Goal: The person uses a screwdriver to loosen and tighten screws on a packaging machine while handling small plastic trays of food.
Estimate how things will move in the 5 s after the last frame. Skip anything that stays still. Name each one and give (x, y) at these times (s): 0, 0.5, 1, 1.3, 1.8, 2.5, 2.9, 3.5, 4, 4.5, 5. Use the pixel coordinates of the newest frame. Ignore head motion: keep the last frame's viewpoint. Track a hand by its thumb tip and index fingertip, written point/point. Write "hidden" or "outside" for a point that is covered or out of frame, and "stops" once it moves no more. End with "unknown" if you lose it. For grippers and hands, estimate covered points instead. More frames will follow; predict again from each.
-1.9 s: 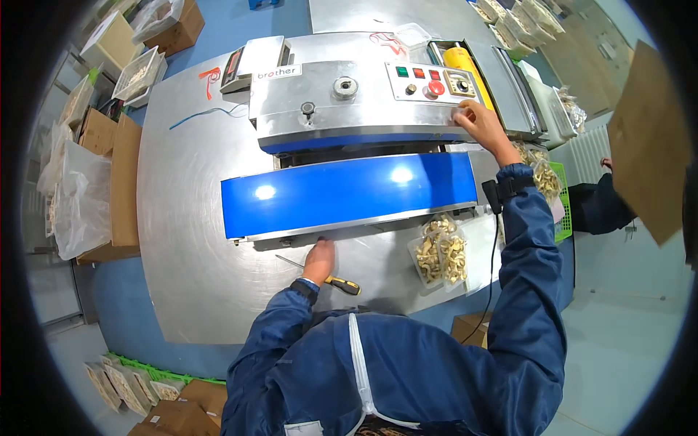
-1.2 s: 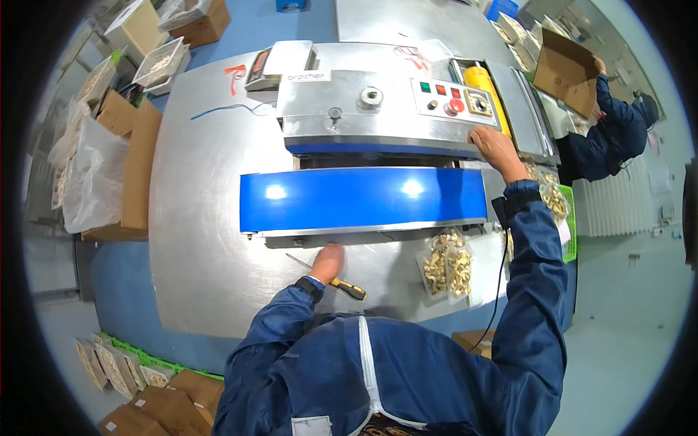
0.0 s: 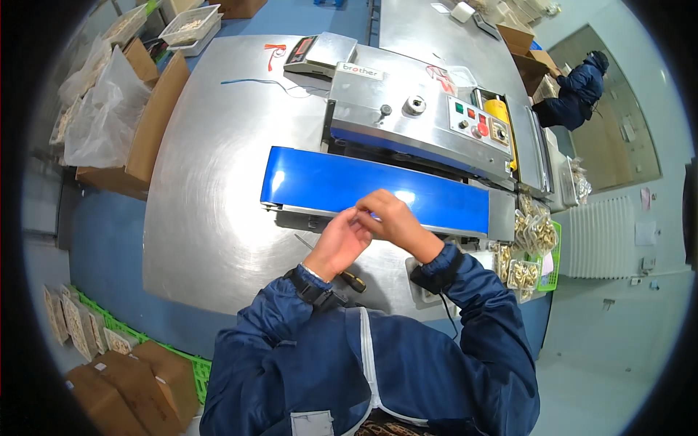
small metal screw: (358, 210) (383, 122) (384, 121) (385, 121) (385, 121) (386, 120) (384, 121) (383, 123) (381, 121) hidden hidden
left hand: (352, 208)/(362, 209) (351, 221)/(354, 224) (330, 138)/(327, 132) (350, 128)/(345, 129) (350, 125)/(344, 125) (351, 126)/(345, 126) (348, 129)/(341, 130) (346, 128)/(339, 130) (343, 128)/(336, 130) (342, 130)/(333, 121) (330, 145)/(338, 152)
right hand: (362, 213)/(363, 206) (388, 127)/(389, 122) (390, 128)/(389, 124) (393, 132)/(388, 125) (386, 124)/(391, 124) (388, 121)/(395, 125) (387, 124)/(391, 125) (383, 125)/(386, 127) (380, 124)/(383, 127) (404, 160)/(416, 147) (390, 153)/(393, 145)

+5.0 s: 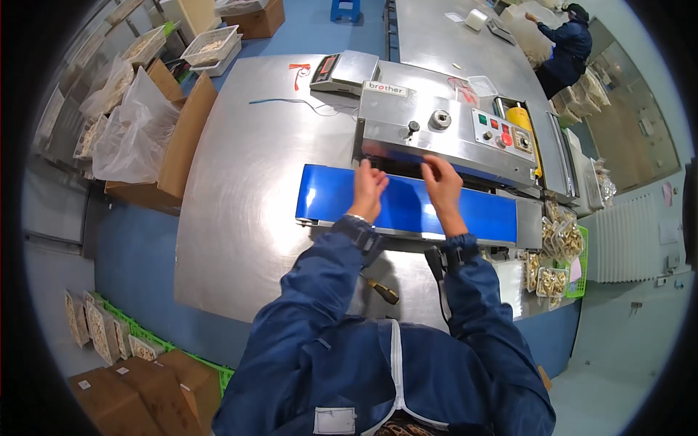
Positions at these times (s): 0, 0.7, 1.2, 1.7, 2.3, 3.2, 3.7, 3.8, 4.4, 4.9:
black and yellow screwdriver: (376, 286) (376, 286) (375, 282) (411, 282) (412, 275) (418, 272) (421, 252) (422, 247) hidden hidden
left hand: (364, 161)/(372, 167) (319, 226)/(319, 224) (331, 248)/(331, 246) (315, 276)/(317, 273) (306, 262)/(306, 259) (308, 262)/(309, 258) (309, 252)/(307, 246) (293, 236)/(296, 237) (294, 211)/(299, 213) (305, 212)/(306, 213)
right hand: (422, 166)/(425, 159) (411, 255)/(412, 250) (387, 299)/(387, 284) (403, 301)/(417, 294) (405, 298)/(415, 289) (406, 291)/(417, 287) (410, 267)/(422, 264) (413, 260)/(425, 257) (423, 256)/(431, 253) (424, 265)/(430, 262)

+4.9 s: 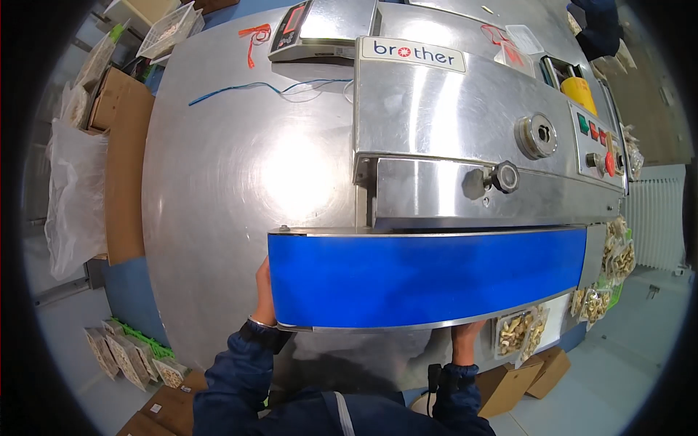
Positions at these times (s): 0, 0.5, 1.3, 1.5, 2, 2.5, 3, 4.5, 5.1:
small metal screw: hidden hidden hidden hidden hidden hidden (297, 364) (473, 178) (479, 177)
left hand: (291, 264)/(294, 261) (307, 260)/(305, 248) (337, 204)/(346, 190) (337, 209)/(346, 197) (332, 219)/(334, 205) (265, 236)/(263, 238) (293, 366)/(296, 365) (372, 224)/(359, 200) (403, 185)/(386, 181)
right hand: (459, 301)/(466, 295) (422, 319)/(427, 312) (419, 316)/(429, 305) (421, 315)/(431, 303) (415, 300)/(427, 291) (416, 324)/(425, 314) (305, 377)/(297, 368) (489, 184)/(491, 177) (491, 187)/(494, 187)

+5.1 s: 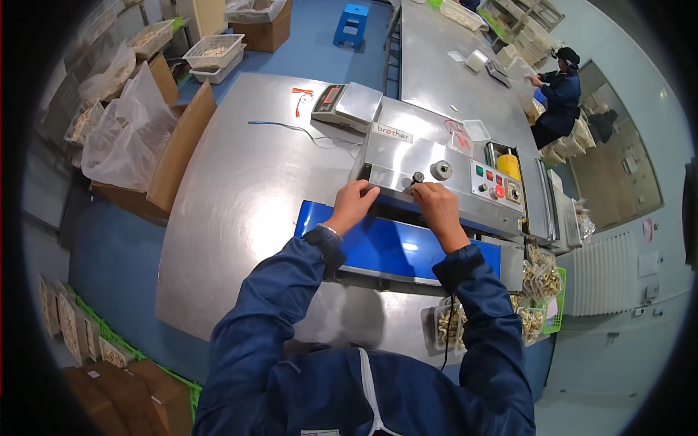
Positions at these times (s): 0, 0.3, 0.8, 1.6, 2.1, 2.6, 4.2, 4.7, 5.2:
left hand: (377, 190)/(369, 190) (378, 191)/(371, 191) (375, 193)/(369, 182) (309, 228)/(306, 216) (287, 240)/(285, 229) (285, 246)/(282, 235) (285, 264)/(288, 259) (279, 270)/(280, 263) (278, 272)/(279, 263)

